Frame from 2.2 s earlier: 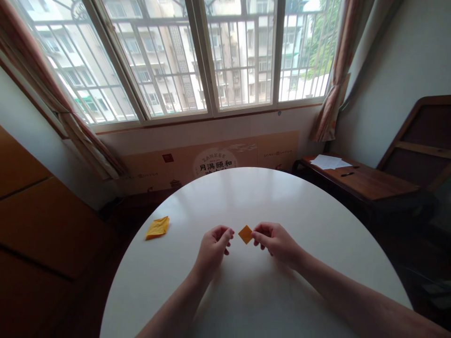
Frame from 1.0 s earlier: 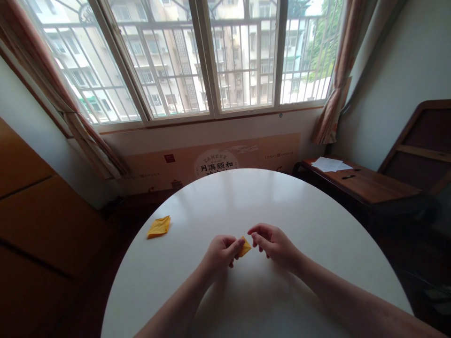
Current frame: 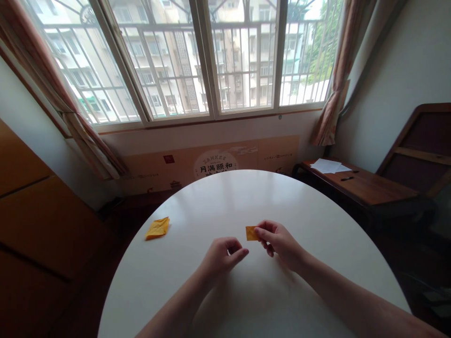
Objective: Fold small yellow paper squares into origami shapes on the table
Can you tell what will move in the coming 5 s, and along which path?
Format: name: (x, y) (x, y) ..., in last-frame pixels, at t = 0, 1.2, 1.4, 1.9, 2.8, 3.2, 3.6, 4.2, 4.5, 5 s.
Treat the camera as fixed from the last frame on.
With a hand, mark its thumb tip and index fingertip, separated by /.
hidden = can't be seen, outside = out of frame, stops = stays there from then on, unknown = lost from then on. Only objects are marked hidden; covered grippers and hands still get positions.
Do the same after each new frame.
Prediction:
small folded yellow paper square: (252, 233) (244, 240) (244, 240) (245, 242) (245, 241) (246, 241) (248, 243) stops
left hand: (247, 250)/(241, 259) (242, 235)/(241, 248) (242, 234)/(241, 247) (244, 237)/(244, 250) (244, 238)/(244, 250) (245, 239)/(246, 251) (247, 240)/(246, 253) (248, 241)/(245, 256) stops
right hand: (254, 228)/(257, 234) (251, 236)/(250, 231) (252, 238)/(249, 232) (251, 246)/(249, 238) (253, 243)/(249, 235) (253, 243)/(250, 235) (256, 249)/(252, 241) (254, 246)/(250, 236) (254, 245)/(250, 237) (256, 247)/(249, 237)

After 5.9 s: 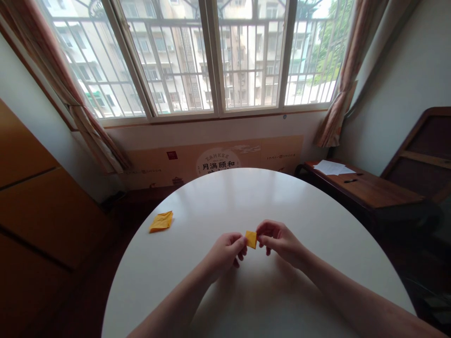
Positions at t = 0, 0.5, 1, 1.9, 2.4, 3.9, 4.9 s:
left hand: (250, 237)/(247, 250) (245, 241)/(242, 253) (236, 242)/(246, 238) (242, 251)/(257, 251) (246, 249)/(257, 242) (244, 255)/(257, 245) (249, 247)/(258, 240)
right hand: (257, 240)/(257, 237) (257, 246)/(252, 244) (257, 246)/(252, 247) (257, 244)/(252, 244) (257, 236)/(252, 238) (257, 237)/(257, 240) (256, 235)/(259, 239)

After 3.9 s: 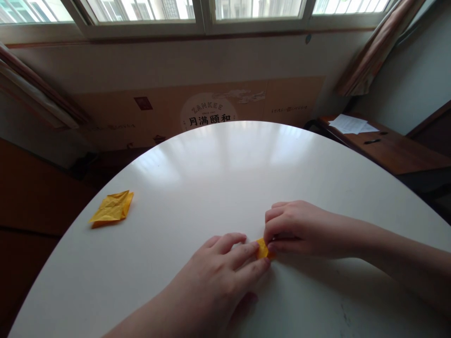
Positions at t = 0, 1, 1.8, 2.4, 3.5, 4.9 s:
left hand: (251, 289)/(274, 265) (260, 276)/(278, 261) (254, 273)/(274, 259) (262, 277)/(272, 269) (259, 283)/(274, 259) (264, 308)/(270, 257)
right hand: (273, 247)/(272, 252) (270, 243)/(274, 248) (270, 243)/(279, 250) (270, 243)/(278, 249) (272, 242)/(277, 240) (275, 245)/(271, 252)

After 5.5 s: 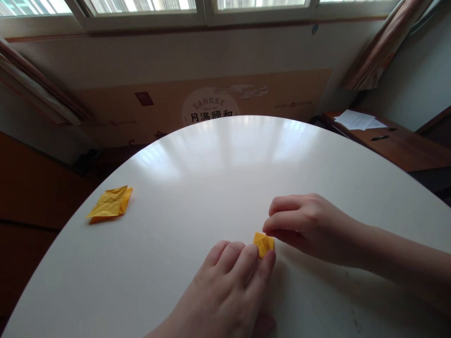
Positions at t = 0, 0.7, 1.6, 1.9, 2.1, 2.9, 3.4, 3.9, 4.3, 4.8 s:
small folded yellow paper square: (264, 244) (263, 253) (267, 257) (266, 257) (267, 256) (267, 257) (273, 262) (272, 274) (269, 271) (266, 273)
left hand: (267, 315)/(273, 256) outside/(290, 286) outside/(278, 276) (276, 337)/(278, 273) outside/(279, 272) outside/(278, 271) outside/(276, 283) (259, 304)/(262, 289) (244, 285)/(264, 279) (245, 285)/(257, 269)
right hand: (272, 231)/(267, 238) (274, 250)/(271, 257) (273, 247)/(273, 259) (276, 251)/(279, 263) (281, 254)/(283, 265) (272, 249)/(275, 263) (273, 207)/(271, 204) (273, 213)/(273, 212) (277, 263)/(263, 255) (279, 276)/(275, 278)

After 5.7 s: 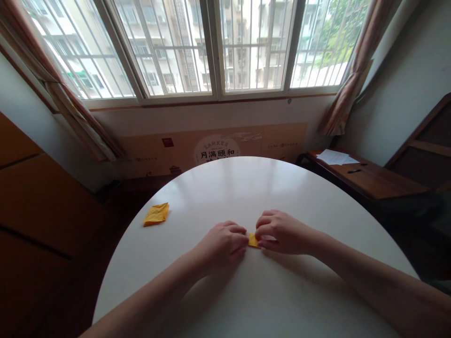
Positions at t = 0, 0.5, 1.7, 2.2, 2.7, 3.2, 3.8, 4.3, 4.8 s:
small folded yellow paper square: (253, 240) (255, 238) (255, 236) (255, 236) (259, 243) stops
left hand: (244, 248)/(250, 251) (247, 253)/(255, 254) (248, 253)/(261, 247) (249, 258)/(259, 253) (250, 264)/(263, 259) (252, 263)/(266, 253) (251, 262)/(259, 264) (253, 261)/(267, 256) (254, 262)/(268, 254)

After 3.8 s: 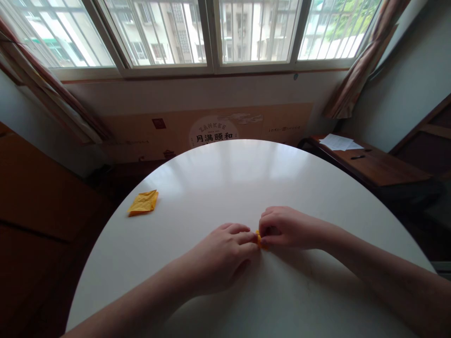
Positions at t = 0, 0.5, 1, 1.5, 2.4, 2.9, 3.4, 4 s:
left hand: (250, 261)/(259, 263) (251, 259)/(268, 254) (253, 261)/(269, 251) (254, 266)/(266, 259) (263, 283)/(271, 264) (261, 278)/(273, 264) (260, 284)/(272, 255) (262, 281)/(265, 245)
right hand: (264, 242)/(265, 243) (266, 240)/(264, 242) (268, 239)/(267, 244) (270, 244)/(274, 251) (270, 247)/(275, 253) (270, 247)/(274, 253) (271, 231)/(272, 238) (268, 239)/(273, 245)

